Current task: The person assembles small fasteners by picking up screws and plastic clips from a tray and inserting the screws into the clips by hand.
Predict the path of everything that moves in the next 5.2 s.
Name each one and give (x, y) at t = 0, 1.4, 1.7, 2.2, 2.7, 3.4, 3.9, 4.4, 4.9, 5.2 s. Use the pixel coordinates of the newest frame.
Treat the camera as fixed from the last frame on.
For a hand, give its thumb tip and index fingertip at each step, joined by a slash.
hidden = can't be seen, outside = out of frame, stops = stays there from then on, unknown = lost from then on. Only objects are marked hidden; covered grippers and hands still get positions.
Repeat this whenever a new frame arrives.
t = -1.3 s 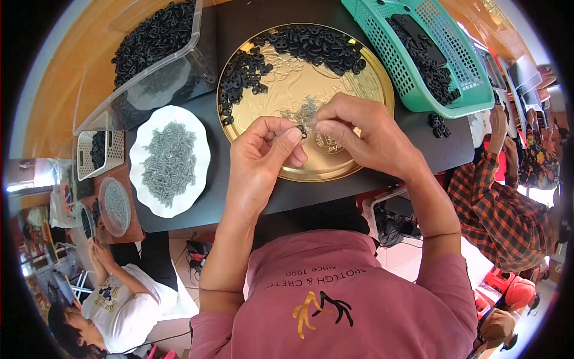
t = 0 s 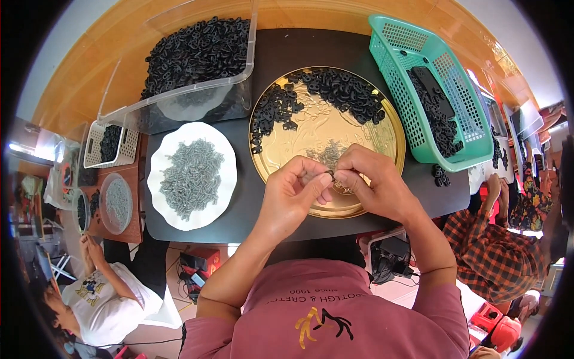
black plastic clip half: (330, 174) (320, 167) (319, 166) (318, 163) (324, 169) (323, 167) (326, 163) stops
black plastic clip half: hidden hidden hidden (315, 102) (334, 133) (340, 148) (342, 152) (341, 153) (334, 157) (334, 158)
left hand: (328, 178)/(327, 176) (316, 169)/(316, 168) unknown
right hand: (340, 179)/(342, 174) (311, 89)/(311, 86) (304, 92)/(307, 89) (321, 109)/(317, 98) (345, 138)/(338, 129) (347, 152)/(348, 143) (353, 157)/(348, 146) (351, 161)/(346, 147) (345, 167)/(340, 153) (344, 167)/(340, 155)

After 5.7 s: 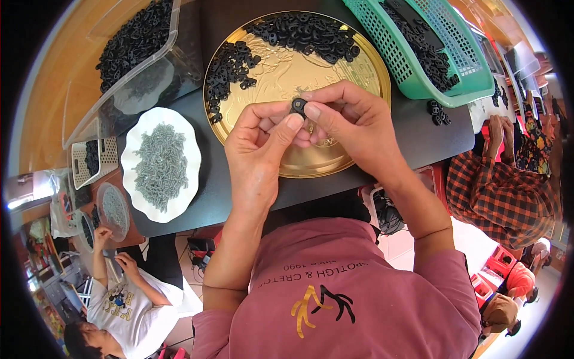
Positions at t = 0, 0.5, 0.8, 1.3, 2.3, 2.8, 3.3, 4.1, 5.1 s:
black plastic clip half: (298, 111) (303, 137) (302, 140) (298, 144) (347, 95) hidden hidden hidden hidden
black plastic clip half: (299, 106) (304, 129) (301, 133) (297, 139) (347, 90) hidden hidden hidden hidden
black plastic clip half: hidden hidden hidden hidden hidden hidden (260, 60) hidden (303, 174)
left hand: (294, 119)/(291, 106) (317, 147)/(308, 121) (318, 148)/(307, 123) (312, 149)/(303, 132) (313, 158)/(303, 133) (284, 142)/(282, 134) (284, 142)/(280, 135) (274, 131)/(275, 122) (301, 184)/(301, 170)
right hand: (313, 112)/(308, 102) (319, 119)/(309, 107) (313, 124)/(314, 140) (312, 132)/(317, 146) (364, 96)/(357, 96) (302, 63)/(299, 56) (263, 65)/(270, 59) (286, 126)/(288, 123) (317, 183)/(323, 174)

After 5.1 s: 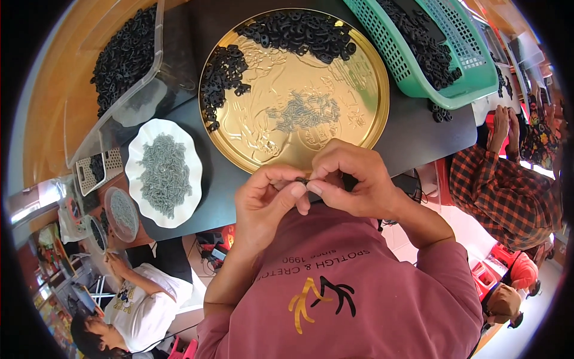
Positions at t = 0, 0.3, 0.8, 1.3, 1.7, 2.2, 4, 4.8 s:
black plastic clip half: (301, 180) (283, 183) (267, 177) (264, 162) (279, 152) (280, 138) hidden (292, 128)
small metal spring pin: hidden hidden hidden (289, 136) (288, 140) (294, 130) (299, 134) (294, 126)
left hand: (300, 190)/(299, 177) (278, 187)/(279, 178) (259, 181)/(261, 174) (257, 164)/(262, 157) (270, 154)/(274, 144) (271, 142)/(277, 132) unknown
right hand: (315, 189)/(320, 181) (314, 167)/(312, 161) (300, 146)/(303, 142) (302, 136)/(302, 128) (299, 135)/(292, 124) (305, 129)/(302, 123) (300, 128)/(303, 128) (304, 126)/(306, 129)

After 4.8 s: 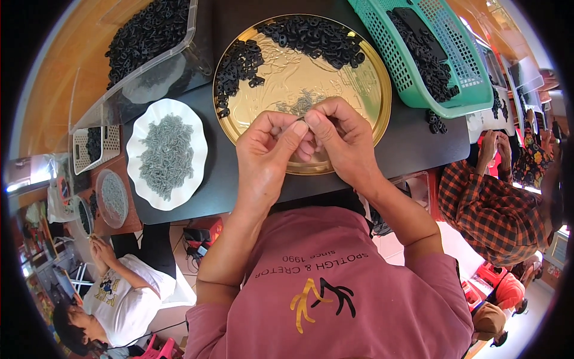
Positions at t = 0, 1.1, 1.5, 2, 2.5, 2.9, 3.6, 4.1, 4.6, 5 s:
black plastic clip half: (301, 119) (310, 126) (312, 119) (317, 129) (317, 119) (298, 120) (296, 124) (296, 116) (297, 121) (300, 118)
black plastic clip half: hidden hidden hidden hidden hidden (335, 65) (328, 71) (321, 74) (320, 91) (325, 98)
small metal spring pin: (304, 118) (315, 126) (317, 122) (322, 131) (321, 120) (301, 121) (299, 124) (300, 117) (302, 118) (304, 116)
left hand: (300, 126)/(300, 125) (306, 130)/(308, 130) (309, 124)/(309, 123) (314, 132)/(314, 132) (314, 123)/(313, 122) (294, 124)/(293, 122) (290, 126)/(290, 125) (293, 117)/(294, 113) (291, 124)/(296, 116) (291, 122)/(295, 116)
right hand: (313, 118)/(314, 122) (324, 132)/(324, 125) (324, 127)/(324, 125) (330, 133)/(334, 126) (333, 122)/(332, 120) (344, 78)/(343, 69) (330, 75)/(334, 68) (326, 75)/(325, 69) (333, 101)/(326, 87) (332, 112)/(330, 90)

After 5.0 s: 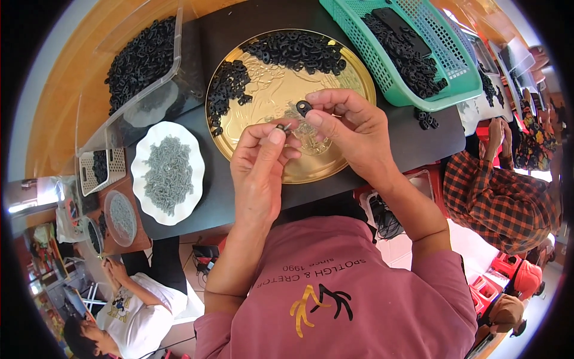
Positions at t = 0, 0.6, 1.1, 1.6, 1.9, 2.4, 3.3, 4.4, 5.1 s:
black plastic clip half: (283, 130) (288, 130) (287, 130) (285, 129) (284, 130) (284, 126) (285, 152) stops
black plastic clip half: (304, 109) (297, 115) (291, 120) (286, 121) (285, 123) (285, 120) (283, 146) stops
left hand: (275, 135)/(279, 129) (281, 134)/(281, 131) (281, 134)/(282, 131) (278, 133)/(281, 133) (279, 133)/(282, 132) (280, 135)/(280, 127) (302, 156)/(289, 137) (297, 156)/(280, 144) (300, 156)/(285, 134)

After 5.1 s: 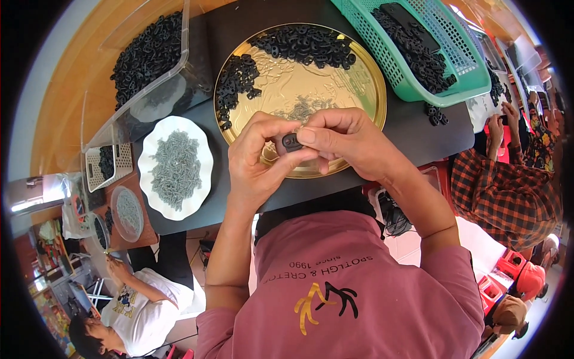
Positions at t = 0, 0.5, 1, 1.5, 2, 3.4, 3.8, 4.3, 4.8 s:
black plastic clip half: (292, 144) (443, 34) hidden hidden hidden hidden hidden hidden hidden
black plastic clip half: (291, 140) (443, 32) hidden hidden hidden hidden hidden hidden hidden
black plastic clip half: hidden hidden hidden (316, 70) (311, 82) (303, 155) (286, 155) (278, 151) (274, 146)
left hand: (311, 150)/(296, 128) (298, 152)/(296, 135) (294, 151)/(292, 142) (292, 151)/(292, 144) (291, 149)/(290, 141) (296, 161)/(302, 157) (286, 160)/(283, 153) (277, 158)/(271, 150) (274, 152)/(269, 143)
right hand: (305, 133)/(307, 148) (455, 44)/(454, 40) (332, 77)/(330, 72) (323, 74)/(324, 71) (318, 81)/(320, 79) (318, 161)/(307, 145) (326, 126)/(315, 113) (316, 95)/(316, 91) (321, 90)/(322, 87)

